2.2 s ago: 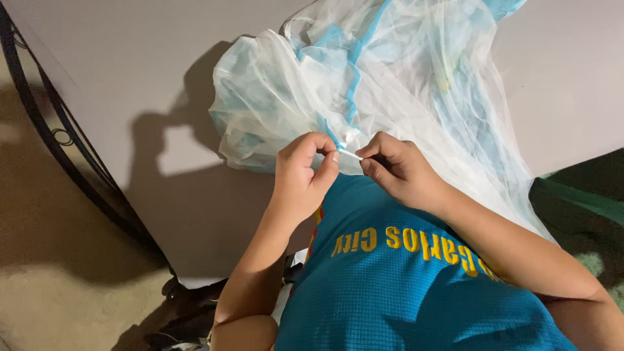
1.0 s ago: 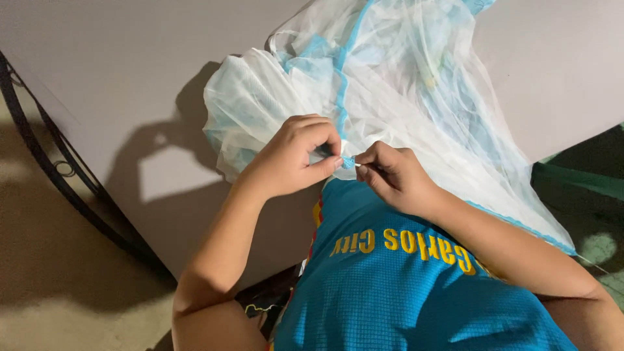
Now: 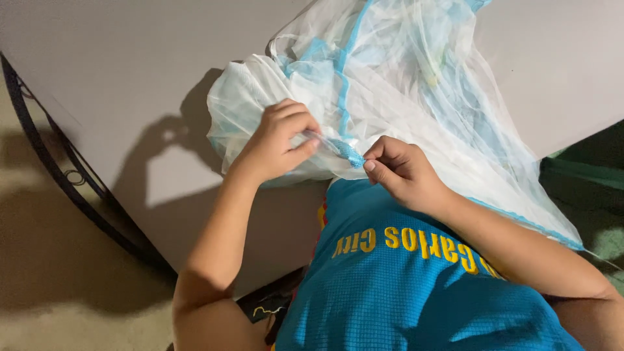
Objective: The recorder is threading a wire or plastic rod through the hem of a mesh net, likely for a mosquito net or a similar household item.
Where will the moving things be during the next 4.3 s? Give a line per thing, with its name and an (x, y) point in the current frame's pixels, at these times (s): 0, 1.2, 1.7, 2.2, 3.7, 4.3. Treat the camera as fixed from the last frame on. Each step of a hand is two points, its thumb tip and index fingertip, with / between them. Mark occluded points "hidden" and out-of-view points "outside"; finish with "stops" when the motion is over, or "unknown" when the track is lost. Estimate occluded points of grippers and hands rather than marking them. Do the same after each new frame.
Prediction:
white mesh net with blue trim: (380, 107) (395, 101) (409, 104) stops
thin white rod: (601, 259) (623, 283) hidden hidden hidden hidden
left hand: (317, 142)/(313, 135) (348, 159)/(338, 153) (363, 160)/(358, 169) (369, 173)/(364, 159) (347, 157)/(338, 155) (364, 158)/(357, 153)
right hand: (368, 165)/(367, 167) (389, 171)/(383, 162) (393, 169)/(383, 165) (383, 173)/(374, 166) (383, 169)/(385, 173) (385, 168)/(387, 174)

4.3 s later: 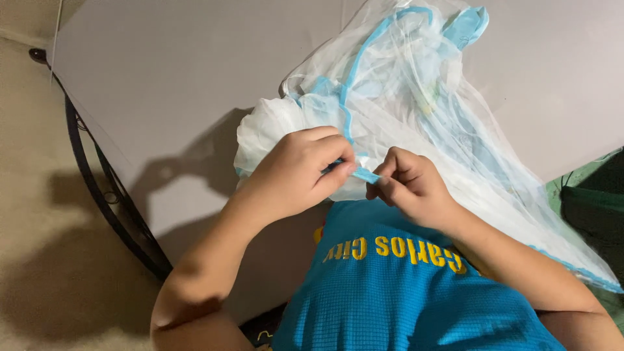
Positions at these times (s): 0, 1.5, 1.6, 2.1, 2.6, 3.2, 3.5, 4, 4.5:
left hand: (352, 167)/(345, 162) (366, 186)/(359, 177) (369, 190)/(365, 183) (340, 185)/(336, 171) (340, 172)/(323, 166) (357, 200)/(349, 186) (342, 181)/(334, 173) (317, 181)/(310, 174) (354, 195)/(344, 188)
right hand: (381, 179)/(384, 185) (391, 192)/(395, 190) (379, 195)/(380, 182) (378, 186)/(379, 189) (382, 184)/(384, 189) (379, 200)/(369, 172) (376, 194)/(380, 196) (386, 193)/(393, 197) (398, 197)/(409, 197)

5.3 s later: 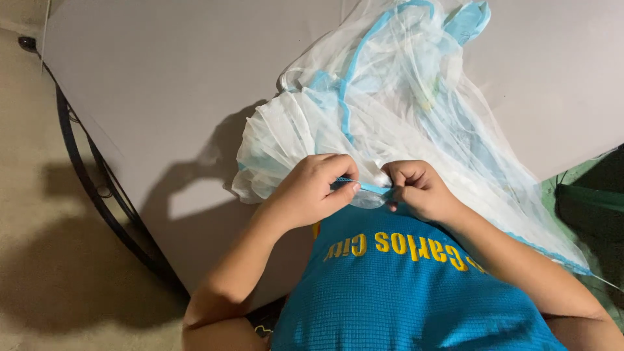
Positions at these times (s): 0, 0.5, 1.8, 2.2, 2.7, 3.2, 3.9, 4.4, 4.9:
thin white rod: (607, 283) (609, 282) (610, 284) (614, 284) (616, 289) (620, 284) (617, 289) outside outside
left hand: (359, 185)/(352, 181) (365, 186)/(358, 179) (362, 174)/(355, 172) (361, 173)/(352, 169) (330, 173)/(322, 165) (365, 184)/(357, 177) (306, 145)/(302, 138) (307, 156)/(299, 154) (341, 177)/(337, 172)
right hand: (394, 193)/(409, 193) (378, 190)/(376, 192) (403, 192)/(409, 194) (372, 185)/(371, 179) (379, 182)/(383, 184) (387, 191)/(387, 182) (381, 186)/(386, 190) (389, 181)/(398, 184) (393, 196)/(396, 181)

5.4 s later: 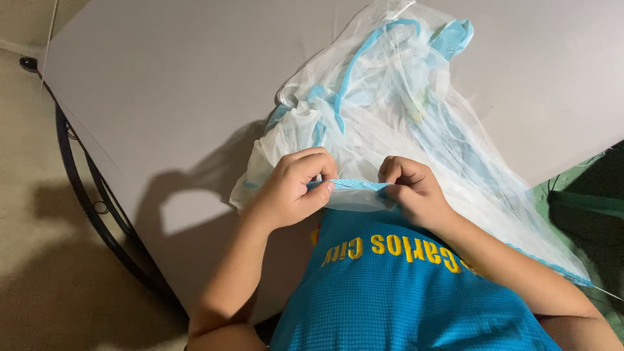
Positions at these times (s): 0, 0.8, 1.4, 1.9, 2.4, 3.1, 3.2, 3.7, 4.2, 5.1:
white mesh net with blue trim: (382, 127) (379, 124) (379, 126) (380, 126) (383, 126) (381, 125) (380, 125) (382, 126) (392, 121) (392, 115)
thin white rod: (607, 293) (602, 289) (601, 285) (602, 285) (603, 284) (606, 287) (606, 286) (621, 296) outside outside
left hand: (331, 185)/(329, 181) (343, 194)/(335, 190) (355, 190)/(352, 187) (360, 197)/(359, 183) (355, 193)/(348, 191) (366, 191)/(362, 184) (368, 186)/(367, 180) (337, 148)/(333, 146) (355, 155)/(351, 151) (366, 161)/(359, 157)
right hand: (387, 190)/(392, 193) (372, 191)/(377, 194) (372, 199)/(366, 187) (387, 194)/(396, 196) (373, 200)/(370, 189) (389, 191)/(396, 193) (389, 189)/(395, 189) (394, 183)/(396, 180) (359, 160)/(359, 157) (382, 159)/(378, 154)

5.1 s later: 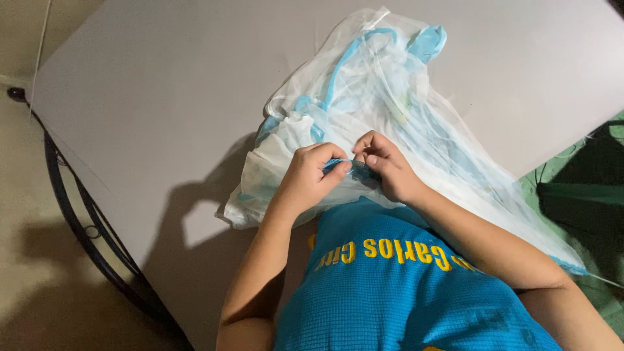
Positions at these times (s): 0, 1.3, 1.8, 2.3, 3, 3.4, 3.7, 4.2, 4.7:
thin white rod: (606, 281) (593, 289) (592, 281) (593, 278) (594, 286) (595, 283) stops
left hand: (349, 164)/(343, 161) (328, 173)/(325, 164) (320, 171)/(316, 161) (324, 171)/(319, 163) (344, 178)/(337, 172) (358, 179)/(352, 171) (351, 183)/(341, 171) (354, 180)/(351, 174) (335, 181)/(334, 171)
right hand: (366, 161)/(362, 157) (352, 174)/(358, 176) (356, 180)/(359, 179) (363, 183)/(368, 184) (375, 180)/(378, 180) (375, 182)/(375, 179) (360, 190)/(358, 180) (371, 186)/(370, 179) (361, 180)/(363, 182)

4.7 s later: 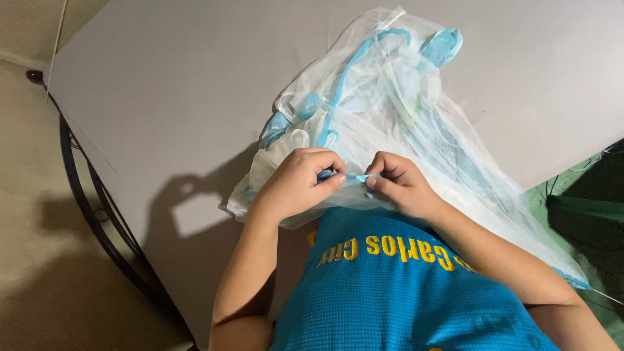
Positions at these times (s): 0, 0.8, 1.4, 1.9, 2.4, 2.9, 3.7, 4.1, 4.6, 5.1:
thin white rod: (606, 296) (607, 297) (603, 296) (603, 292) (601, 290) (598, 290) (618, 279) (616, 287) (616, 285) (613, 292)
left hand: (344, 181)/(344, 171) (351, 180)/(349, 168) (368, 179)/(357, 175) (349, 180)/(348, 171) (359, 183)/(356, 179) (364, 184)/(361, 178) (354, 157)/(346, 158) (343, 167)/(343, 157) (344, 164)/(338, 162) (366, 178)/(358, 171)
right hand: (370, 181)/(371, 183) (372, 179)/(373, 181) (386, 186)/(390, 184) (378, 185)/(381, 185) (371, 191)/(370, 179) (381, 182)/(388, 183) (394, 190)/(394, 168) (378, 174)/(376, 176) (388, 181)/(389, 181) (402, 188)/(410, 193)

